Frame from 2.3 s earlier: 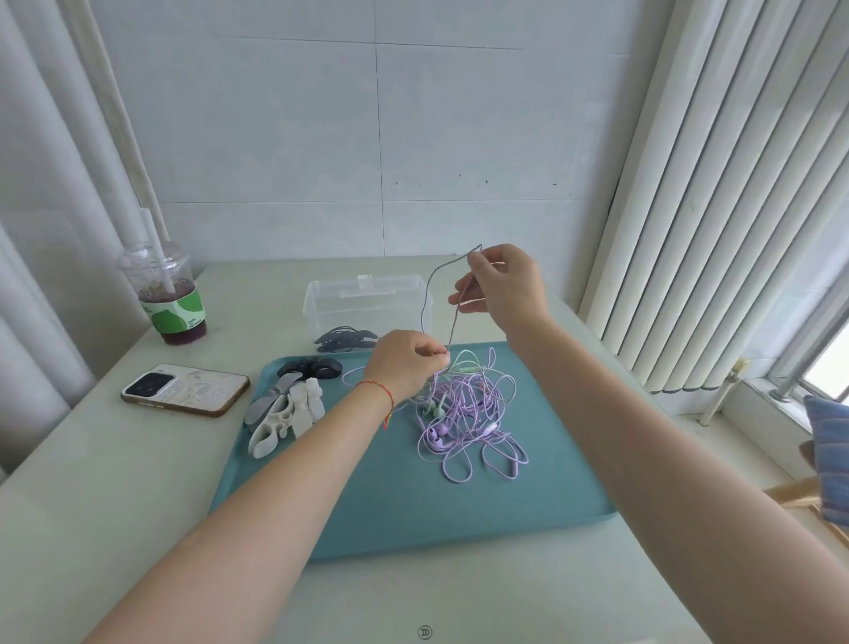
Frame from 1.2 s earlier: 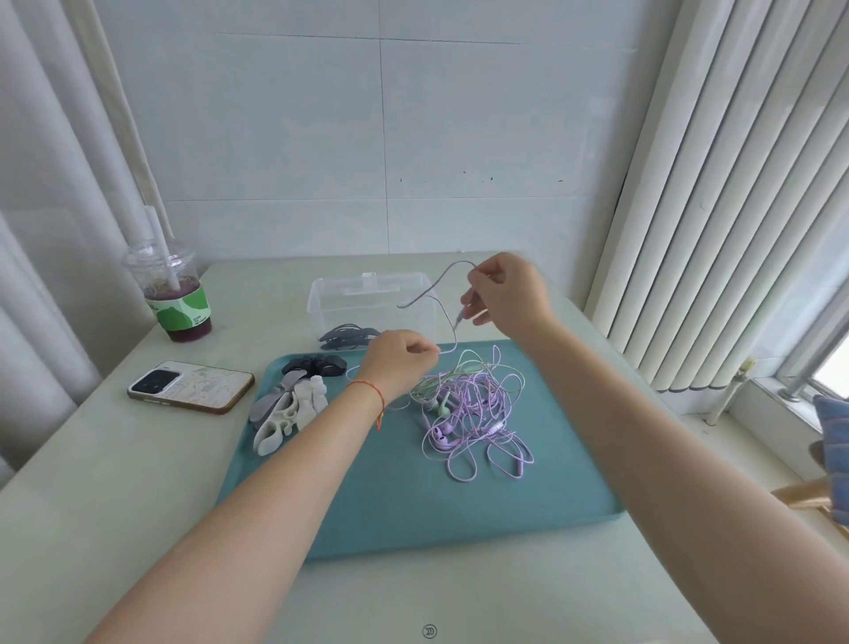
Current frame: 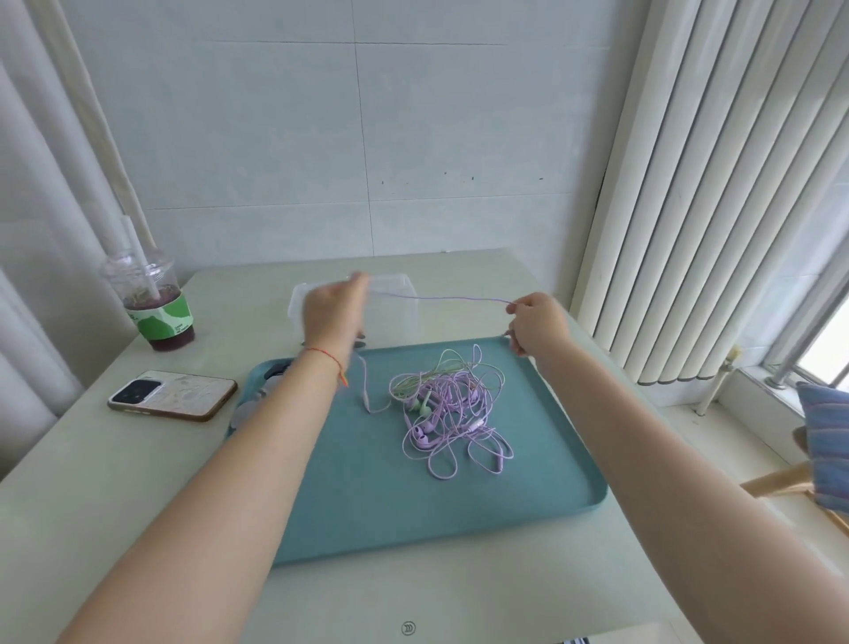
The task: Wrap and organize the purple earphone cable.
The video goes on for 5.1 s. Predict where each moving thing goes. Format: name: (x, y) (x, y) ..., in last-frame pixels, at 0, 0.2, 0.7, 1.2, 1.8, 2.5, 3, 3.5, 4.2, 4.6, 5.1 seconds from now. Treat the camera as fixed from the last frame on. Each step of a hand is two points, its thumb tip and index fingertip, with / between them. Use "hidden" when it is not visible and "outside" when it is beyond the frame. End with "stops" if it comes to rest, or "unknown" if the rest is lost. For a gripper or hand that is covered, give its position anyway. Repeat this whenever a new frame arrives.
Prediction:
purple wired earphones: (418, 299) (393, 311) (440, 325) (435, 311) (418, 319) (452, 308) (450, 309) (451, 332) (436, 340) (419, 328) (425, 318)
left hand: (368, 277)/(364, 303) (340, 282)/(341, 297) (429, 309)/(434, 326) (408, 306)/(389, 329) (429, 302)/(423, 322) (396, 317)/(401, 328) (452, 294)/(443, 309) (423, 337)/(421, 348) (440, 335)/(435, 344) (413, 362)/(428, 349) (409, 282)/(421, 283)
right hand: (527, 315)/(508, 314) (518, 351)/(509, 358) (504, 323)/(487, 328) (473, 311)/(472, 314) (427, 317)/(408, 293) (532, 312)/(528, 320) (459, 299)/(440, 288) (490, 324)/(490, 328) (445, 334)/(439, 336) (429, 290)/(427, 299) (433, 251)/(423, 262)

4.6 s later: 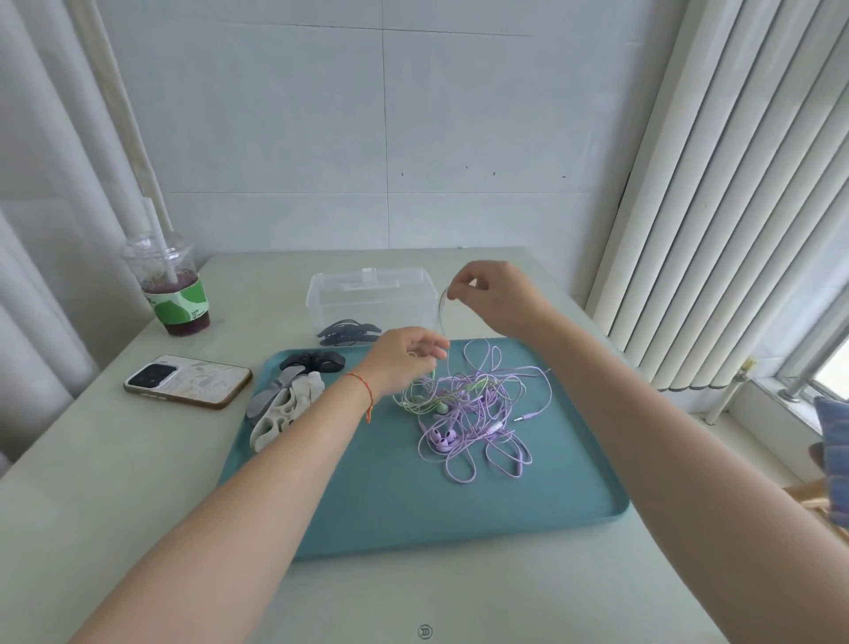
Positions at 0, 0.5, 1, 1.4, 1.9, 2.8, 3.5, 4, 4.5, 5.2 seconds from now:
purple wired earphones: (440, 325) (450, 315) (463, 307) (474, 321) (478, 348) (454, 372) (455, 375) (458, 374) (454, 364) (456, 365)
left hand: (432, 360)/(448, 347) (434, 278)/(446, 279) (456, 330)/(469, 335) (473, 305)/(478, 309) (482, 339)/(476, 360) (461, 399)/(450, 376) (445, 381)/(448, 382) (451, 382)/(452, 385) (452, 388)/(452, 384) (459, 371)/(449, 369)
right hand: (453, 287)/(451, 296) (462, 247)/(449, 258) (504, 248)/(487, 255) (480, 309)/(476, 295) (469, 326)/(476, 323) (452, 346)/(454, 357) (465, 351)/(462, 364) (460, 360)/(459, 369) (470, 326)/(462, 342) (461, 344)/(454, 361)

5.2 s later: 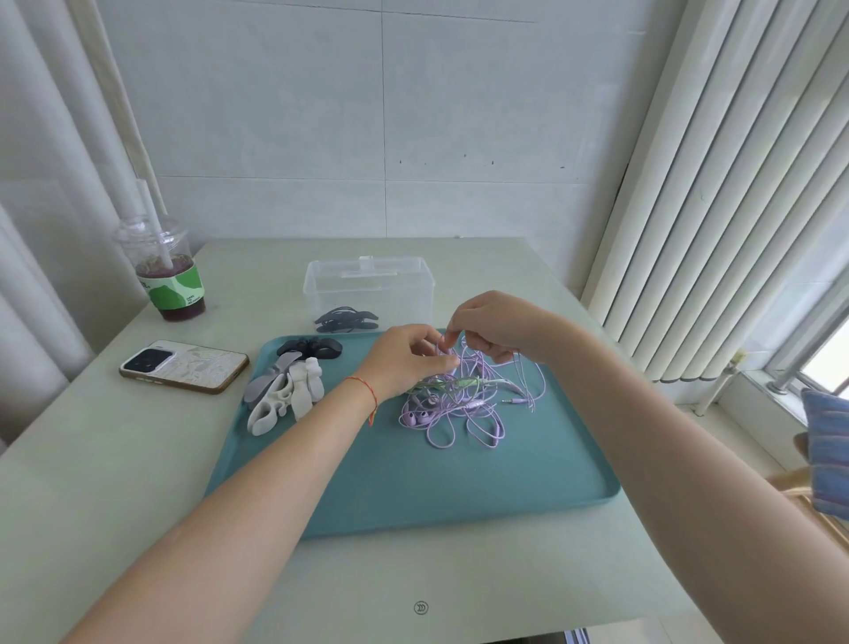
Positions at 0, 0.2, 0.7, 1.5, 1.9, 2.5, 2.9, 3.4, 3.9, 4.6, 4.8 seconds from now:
purple wired earphones: (454, 352) (453, 353) (442, 322) (420, 265) (420, 297) (407, 315) (377, 293) (380, 314) (398, 313) (407, 319) (405, 313)
left hand: (456, 358)/(446, 356) (448, 356)/(443, 360) (442, 335)/(442, 335) (405, 271)/(406, 288) (421, 275)/(435, 301) (401, 251)/(424, 252) (354, 236)/(383, 225) (379, 263)/(404, 266) (410, 283)/(409, 311) (429, 296)/(432, 317) (420, 282)/(440, 288)
right hand: (459, 331)/(452, 348) (464, 335)/(457, 351) (458, 298)/(453, 317) (455, 270)/(453, 274) (439, 274)/(437, 282) (420, 281)/(422, 295) (388, 318)/(373, 330) (389, 315)/(391, 335) (408, 289)/(420, 288) (423, 283)/(416, 283) (423, 276)/(408, 279)

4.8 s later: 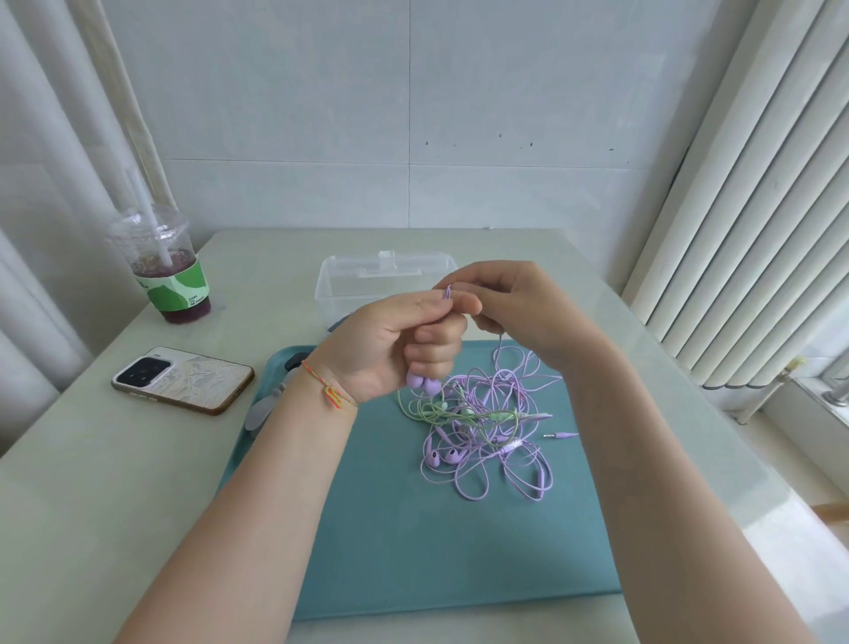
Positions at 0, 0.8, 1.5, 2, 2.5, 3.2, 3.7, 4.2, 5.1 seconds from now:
purple wired earphones: (435, 339) (392, 311) (425, 338) (428, 322) (403, 310) (395, 309) (408, 317) (432, 332) (391, 304)
left hand: (455, 301)/(483, 313) (381, 244)/(410, 226) (447, 301)/(446, 336) (443, 280)/(454, 303) (378, 242)/(412, 230) (376, 248)/(409, 242) (403, 262)/(437, 264) (446, 287)/(460, 331) (355, 242)/(390, 229)
right hand: (457, 290)/(439, 293) (412, 332)/(420, 364) (446, 317)/(446, 323) (458, 272)/(446, 278) (416, 340)/(415, 368) (425, 332)/(411, 352) (442, 313)/(442, 326) (457, 288)/(458, 294) (424, 355)/(406, 376)

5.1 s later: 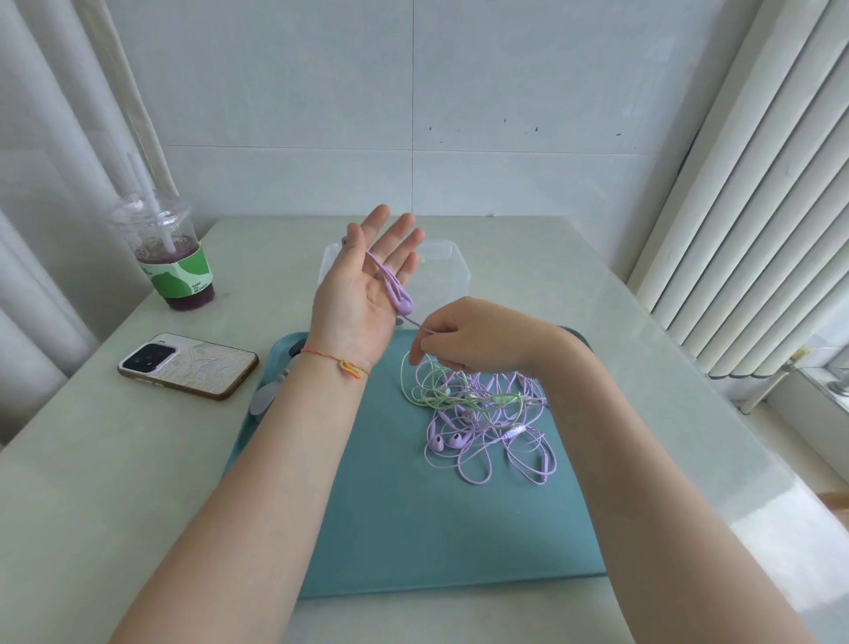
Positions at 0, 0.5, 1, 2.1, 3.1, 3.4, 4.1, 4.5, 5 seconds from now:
purple wired earphones: (395, 289) (408, 308) (437, 308) (406, 287) (399, 289) (415, 305) (432, 329) (445, 325) (446, 299)
left hand: (359, 226)/(393, 213) (412, 255)/(438, 266) (447, 269)/(465, 315) (374, 228)/(411, 214) (368, 231)/(409, 228) (401, 244)/(442, 250) (444, 278)/(482, 302) (477, 284)/(498, 332) (425, 241)/(422, 278)
right hand: (428, 340)/(410, 361) (437, 294)/(432, 324) (464, 270)/(459, 277) (419, 314)/(422, 338) (434, 313)/(420, 327) (439, 314)/(441, 320) (471, 262)/(463, 275) (474, 241)/(463, 262) (450, 289)/(431, 298)

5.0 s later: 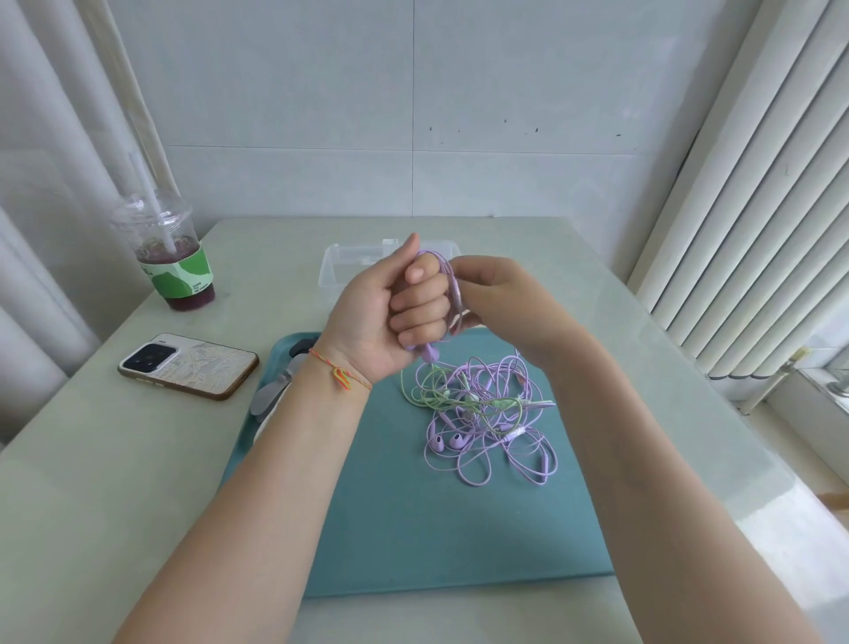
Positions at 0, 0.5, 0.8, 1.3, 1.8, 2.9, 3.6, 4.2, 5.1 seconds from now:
purple wired earphones: (447, 299) (439, 304) (428, 316) (429, 297) (430, 309) (360, 350) (421, 292) (453, 286) (447, 301)
gray magnetic cable tie: (275, 386) (275, 386) (275, 386) (275, 386) (275, 386) (265, 393) (354, 282) (379, 295) (381, 315)
left hand: (426, 241)/(423, 278) (416, 234)/(410, 281) (434, 248)/(412, 292) (409, 241)/(428, 287) (416, 257)/(421, 302) (298, 346)/(293, 362) (389, 255)/(413, 247) (390, 235)/(425, 284) (419, 223)/(420, 313)
right hand: (450, 289)/(431, 298) (432, 250)/(408, 291) (435, 262)/(428, 292) (446, 247)/(445, 287) (434, 259)/(433, 288) (363, 303)/(370, 330) (426, 242)/(432, 273) (451, 234)/(458, 267) (436, 248)/(448, 280)

